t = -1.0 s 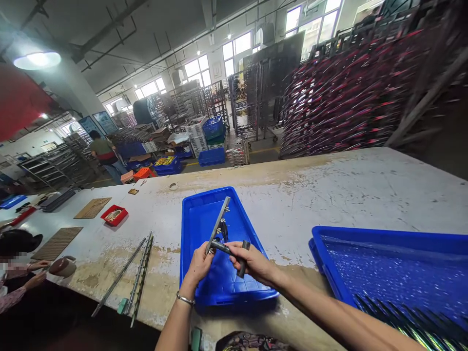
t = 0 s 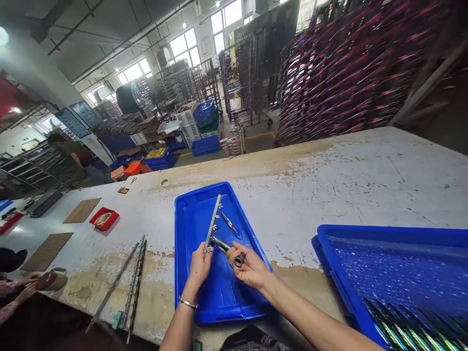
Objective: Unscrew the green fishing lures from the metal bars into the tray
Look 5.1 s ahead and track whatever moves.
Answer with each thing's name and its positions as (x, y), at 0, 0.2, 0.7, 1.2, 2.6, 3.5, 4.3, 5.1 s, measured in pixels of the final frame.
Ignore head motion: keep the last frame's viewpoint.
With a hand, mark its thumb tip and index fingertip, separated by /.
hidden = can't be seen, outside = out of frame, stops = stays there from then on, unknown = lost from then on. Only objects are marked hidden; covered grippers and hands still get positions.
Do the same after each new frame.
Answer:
metal clamp bar with wing nuts: (208, 242) (206, 241) (206, 242) (205, 242) (199, 244) (194, 244) (193, 241) (193, 245)
T-shaped metal socket wrench: (230, 252) (230, 250) (225, 252) (227, 256) (225, 273) (228, 290) (228, 287) (224, 290)
bunch of green fishing lures: hidden hidden hidden (209, 277) (210, 251) (207, 250) (206, 244) (205, 253)
left hand: (212, 247)/(210, 255) (210, 248)/(210, 255) (212, 249)/(213, 253) (211, 251)/(212, 253) (197, 244)/(205, 245) (191, 242)/(200, 243) stops
right hand: (230, 243)/(221, 246) (229, 240)/(220, 245) (224, 254)/(217, 245) (226, 242)/(222, 247) (226, 262)/(225, 268) (226, 276)/(228, 286) (226, 276)/(227, 285) (225, 290)/(218, 283)

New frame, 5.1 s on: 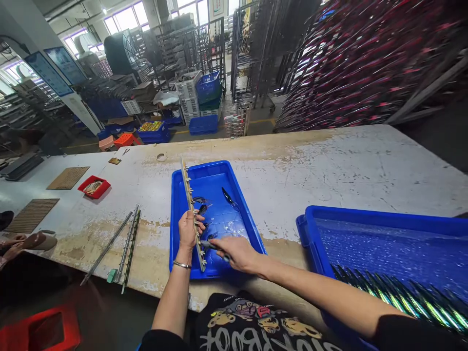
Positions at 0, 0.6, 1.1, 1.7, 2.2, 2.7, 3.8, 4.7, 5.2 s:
metal clamp bar with wing nuts: (192, 213) (188, 210) (185, 207) (195, 208) (188, 206) (187, 214) (324, 226) outside outside
T-shaped metal socket wrench: (219, 252) (224, 266) (228, 264) (225, 263) (276, 240) stops
dark green fishing lure: (228, 197) (228, 197) (228, 197) (228, 197) (228, 197) (225, 189) hidden outside outside
bunch of green fishing lures: (204, 220) (204, 218) (202, 215) (211, 218) (201, 213) (203, 218) (310, 238) outside outside
left hand: (191, 210)/(197, 212) (185, 203)/(192, 207) (181, 207)/(189, 208) (192, 201)/(199, 205) (188, 202)/(193, 206) (186, 209)/(192, 214) (325, 238)/(301, 240) outside outside
right hand: (219, 252)/(212, 246) (222, 268)/(215, 263) (227, 255)/(224, 258) (230, 265)/(217, 263) (275, 251)/(271, 240) (224, 198)/(223, 196) (384, 230)/(383, 235) (459, 281)/(465, 281) outside/(460, 285)

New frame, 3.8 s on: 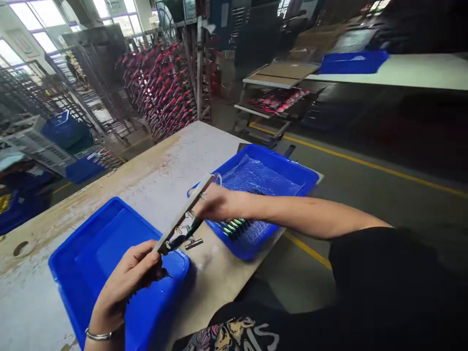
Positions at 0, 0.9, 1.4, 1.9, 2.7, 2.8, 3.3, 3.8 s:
metal clamp bar with wing nuts: (167, 237) (233, 178) (243, 171) (260, 173) (241, 179) (241, 177) (245, 172) (257, 162)
dark green fishing lure: hidden (255, 184) (258, 187) (260, 191) (264, 197) (265, 198) (280, 183) (280, 183)
bunch of green fishing lures: (172, 249) (250, 197) (260, 190) (276, 188) (256, 190) (258, 190) (261, 185) (273, 184)
left hand: (165, 250)/(164, 259) (235, 195)/(232, 201) (247, 187)/(243, 195) (267, 186)/(257, 194) (243, 188)/(239, 196) (242, 187)/(239, 194) (240, 179)/(240, 186) (255, 171)/(257, 180)
right hand: (203, 205)/(206, 207) (255, 191)/(257, 189) (261, 195)/(257, 192) unknown

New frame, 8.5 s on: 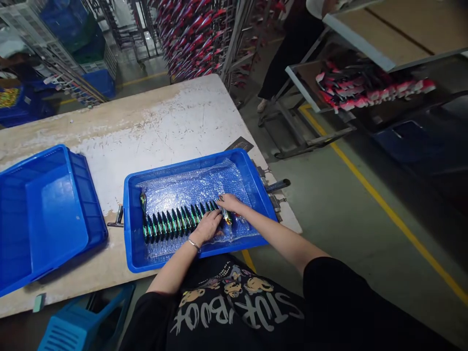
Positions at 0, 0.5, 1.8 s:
bunch of green fishing lures: (226, 214) (228, 215) (238, 214)
left hand: (223, 231)/(224, 215) (219, 227)/(224, 214) (235, 228)/(237, 215)
right hand: (217, 202)/(220, 203) (222, 203)/(225, 204) (235, 192)/(235, 195)

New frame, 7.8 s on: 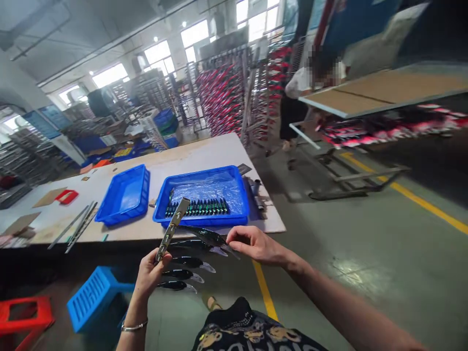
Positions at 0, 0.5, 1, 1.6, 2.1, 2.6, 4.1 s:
metal bar with five green lures: (166, 242) (114, 248) (90, 249) (79, 238) (73, 226) (78, 220) (81, 225)
left hand: (170, 256)/(168, 260) (118, 259)/(119, 266) (96, 252)/(99, 260) (89, 242)/(90, 252) (79, 231)/(81, 237) (83, 224)/(85, 229) (85, 223)/(87, 230)
right hand: (230, 245)/(230, 248) (162, 246)/(162, 244) (135, 217)/(138, 218) (117, 221)/(122, 224) (100, 220)/(107, 220) (105, 223)/(110, 226) (117, 238)/(115, 239)

